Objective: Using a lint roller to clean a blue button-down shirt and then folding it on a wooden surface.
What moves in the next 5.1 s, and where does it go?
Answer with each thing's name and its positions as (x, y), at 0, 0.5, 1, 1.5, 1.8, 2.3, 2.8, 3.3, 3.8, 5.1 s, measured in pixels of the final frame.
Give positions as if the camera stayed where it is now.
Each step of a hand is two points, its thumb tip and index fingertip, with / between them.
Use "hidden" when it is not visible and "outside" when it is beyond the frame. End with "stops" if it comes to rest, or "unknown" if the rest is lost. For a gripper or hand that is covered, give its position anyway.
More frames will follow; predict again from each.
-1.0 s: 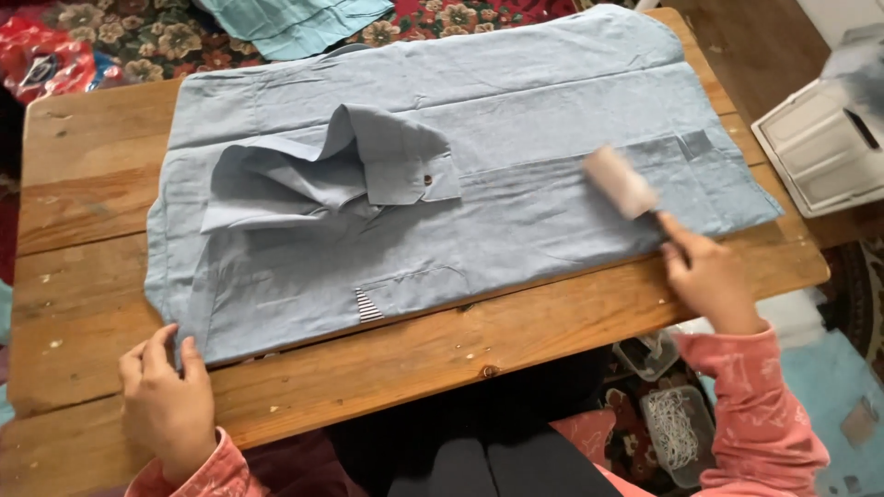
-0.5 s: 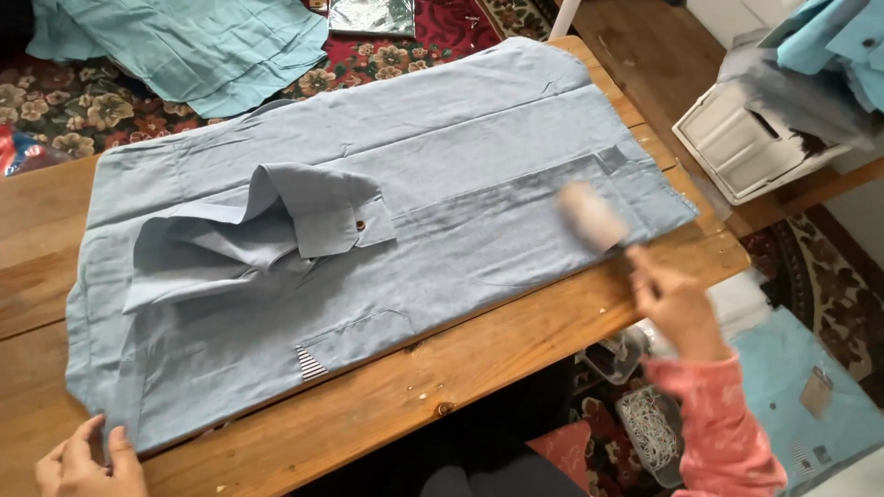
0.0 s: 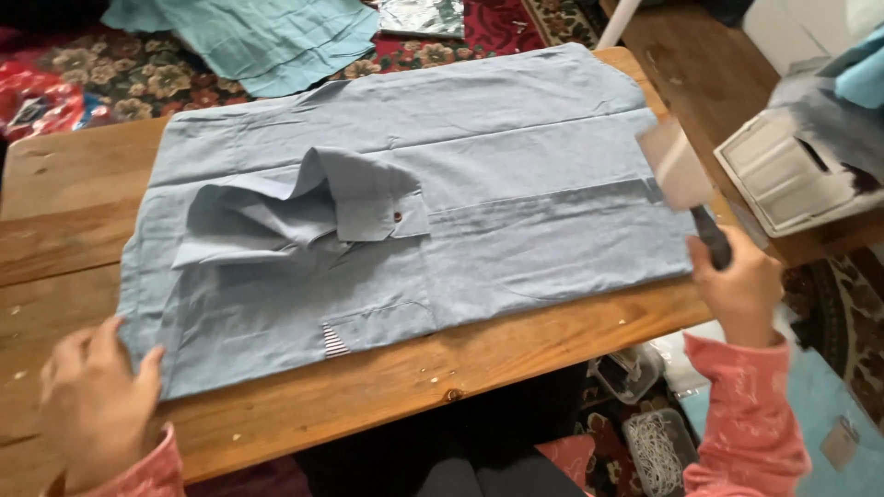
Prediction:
lint roller with dark handle: (685, 188) (373, 144) outside (395, 56) (285, 118) (308, 125) (476, 300) (424, 349) (437, 325) (334, 170)
blue button-down shirt: (407, 210) (430, 198) (415, 208) (411, 212) (436, 219) (453, 201) (430, 214) (438, 221) (430, 219) (426, 206)
left hand: (162, 354)/(127, 320) (247, 270)/(211, 218) (283, 276)/(280, 241) (307, 287)/(299, 247) (260, 258)/(226, 254) (219, 305)/(232, 273) (234, 273)/(200, 227) (278, 256)/(269, 219) (298, 273)/(295, 231) (243, 244)/(239, 211)
right hand: (690, 243)/(705, 238) (402, 215)/(413, 208) (464, 19)/(490, 17) (338, 12)/(357, 12) (210, 196)/(276, 175) (327, 309)/(391, 271) (506, 406)/(528, 381) (469, 472)/(490, 431) (470, 447)/(493, 411) (359, 250)/(372, 237)

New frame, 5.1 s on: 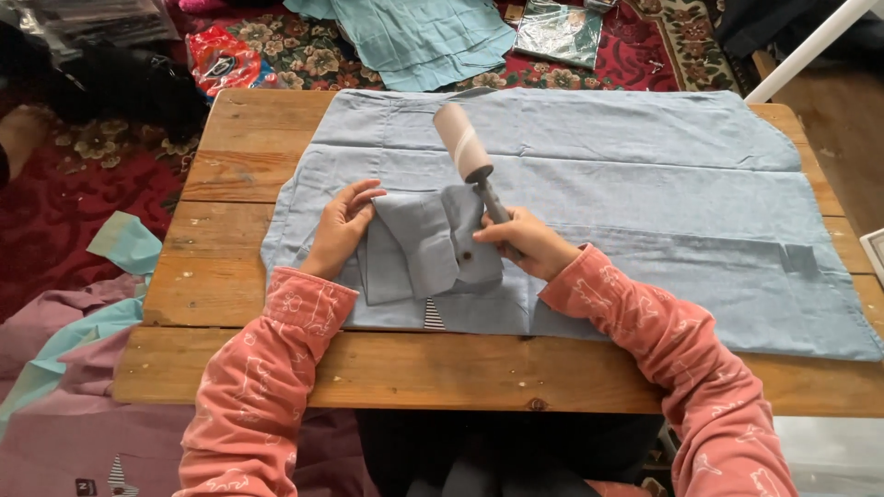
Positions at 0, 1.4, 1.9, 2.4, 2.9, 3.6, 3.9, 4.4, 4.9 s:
lint roller with dark handle: (472, 160) (454, 167) (445, 225) (444, 224) (689, 319) (870, 348) (829, 231) (766, 156) (748, 105)
blue button-down shirt: (552, 210) (554, 205) (553, 205) (553, 205) (553, 205) (554, 236) (544, 253) (535, 256) (537, 261)
left hand: (372, 207)/(377, 178) (377, 221)/(373, 184) (359, 223)/(374, 194) (360, 216)/(373, 193) (421, 263)/(425, 219) (396, 324)/(405, 279) (326, 203)/(316, 183) (323, 168)/(307, 153) (327, 128)/(322, 127)
right hand: (473, 237)/(488, 228) (491, 215)/(513, 215) (491, 237)/(513, 228) (487, 244)/(506, 235) (724, 371)/(729, 357) outside (842, 282)/(863, 270) (765, 204)/(779, 207) (747, 162)/(754, 158)

